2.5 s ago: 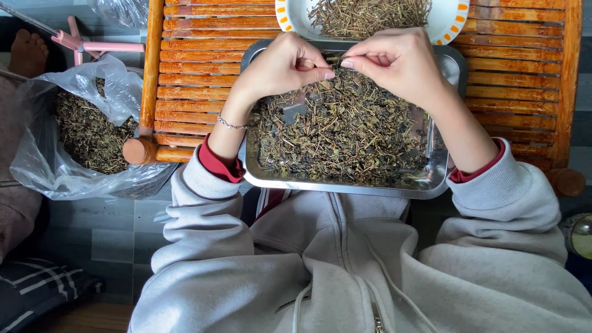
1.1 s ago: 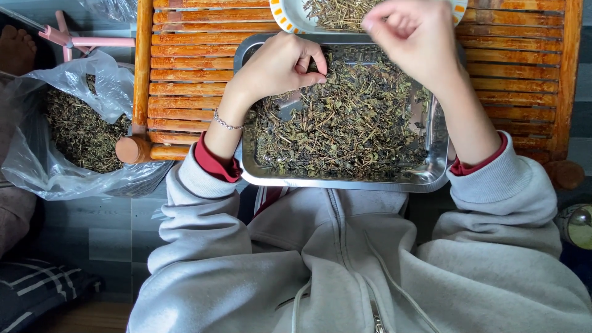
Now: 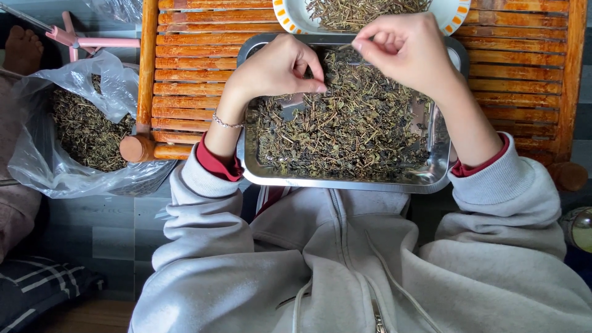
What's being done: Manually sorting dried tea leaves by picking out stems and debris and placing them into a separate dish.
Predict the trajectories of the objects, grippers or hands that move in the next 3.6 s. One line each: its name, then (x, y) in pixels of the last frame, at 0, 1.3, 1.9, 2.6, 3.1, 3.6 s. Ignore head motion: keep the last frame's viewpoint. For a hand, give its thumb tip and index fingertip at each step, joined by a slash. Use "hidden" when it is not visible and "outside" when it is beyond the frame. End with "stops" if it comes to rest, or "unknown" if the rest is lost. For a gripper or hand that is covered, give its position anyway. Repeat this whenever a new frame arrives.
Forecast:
reddish-brown tea stem: hidden hidden (325, 96) (323, 96) (325, 94) (336, 80)
left hand: (326, 92)/(321, 86) (317, 113)/(317, 104) (315, 103)/(322, 99) (306, 118)/(310, 102) (300, 135)/(297, 125) (312, 120)/(304, 109)
right hand: (356, 44)/(354, 45) (356, 35)/(365, 45) (343, 88)/(335, 85) (334, 95)/(333, 89) (341, 94)/(343, 91) (344, 86)/(352, 83)

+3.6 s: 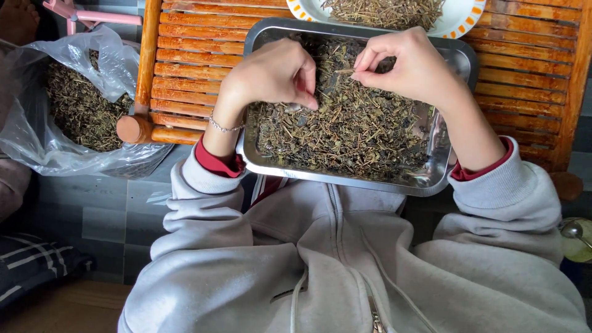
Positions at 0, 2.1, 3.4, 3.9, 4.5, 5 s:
thin pale tea stem: hidden hidden (357, 51) (354, 54) (360, 36) hidden
left hand: (317, 111)/(309, 99) (347, 117)/(369, 83) (344, 79)/(357, 63) (348, 77)/(364, 62) (351, 52)/(347, 48) (347, 75)/(345, 61)
right hand: (353, 78)/(361, 75) (391, 7)/(413, 16) (358, 62)/(354, 58) (355, 59)/(360, 48) (370, 27)/(369, 29) unknown

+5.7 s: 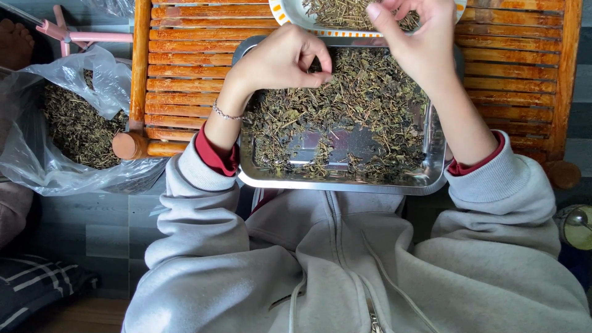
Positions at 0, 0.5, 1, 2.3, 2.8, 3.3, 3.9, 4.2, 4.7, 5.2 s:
thin pale tea stem: hidden hidden hidden hidden (335, 56) (337, 47) (337, 39) (337, 41) (342, 43) hidden
left hand: (329, 79)/(326, 76) (333, 56)/(326, 53) (318, 91)/(316, 79) (331, 66)/(319, 66) (335, 60)/(327, 57) (333, 52)/(324, 56) (331, 45)/(324, 51) (332, 50)/(323, 55) (336, 59)/(331, 55) (329, 85)/(336, 64)
right hand: (370, 6)/(387, 13) (338, 54)/(347, 53) outside/(401, 0) (341, 49)/(345, 43) (335, 58)/(340, 56) (339, 54)/(341, 45) (341, 45)/(349, 42) (343, 42)/(351, 39) (347, 35)/(355, 39) outside/(388, 8)

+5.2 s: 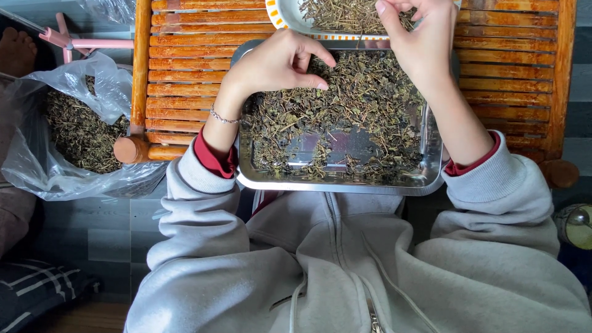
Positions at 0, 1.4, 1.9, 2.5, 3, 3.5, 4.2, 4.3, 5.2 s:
tea stem with dried leaf: hidden hidden hidden hidden (335, 74) (338, 71) (341, 62) (341, 59) (339, 52)
left hand: (327, 88)/(334, 67) (328, 92)/(331, 90) (330, 99)/(339, 89) (332, 86)/(334, 83) (332, 80)/(329, 74) (333, 79)/(331, 72) (336, 73)/(333, 67) (336, 71)/(335, 63) (339, 61)/(339, 53)
right hand: (382, 2)/(384, 11) (361, 69)/(357, 67) (370, 98)/(365, 93) (358, 88)/(360, 89) (338, 80)/(342, 73) (344, 76)/(347, 75) (350, 64)/(354, 68) (350, 60)/(353, 65) (348, 55)/(351, 55)

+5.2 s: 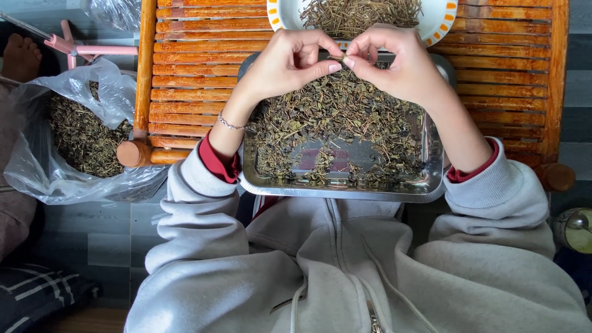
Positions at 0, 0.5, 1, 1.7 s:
tea stem with dried leaf: (339, 58) (339, 68) (338, 79) (335, 78)
left hand: (338, 67)/(338, 58) (338, 76)/(331, 75) (335, 83)/(326, 84) (333, 85)/(325, 84)
right hand: (347, 61)/(350, 61) (344, 73)/(347, 74) (342, 82)/(345, 80) (342, 81)/(348, 80)

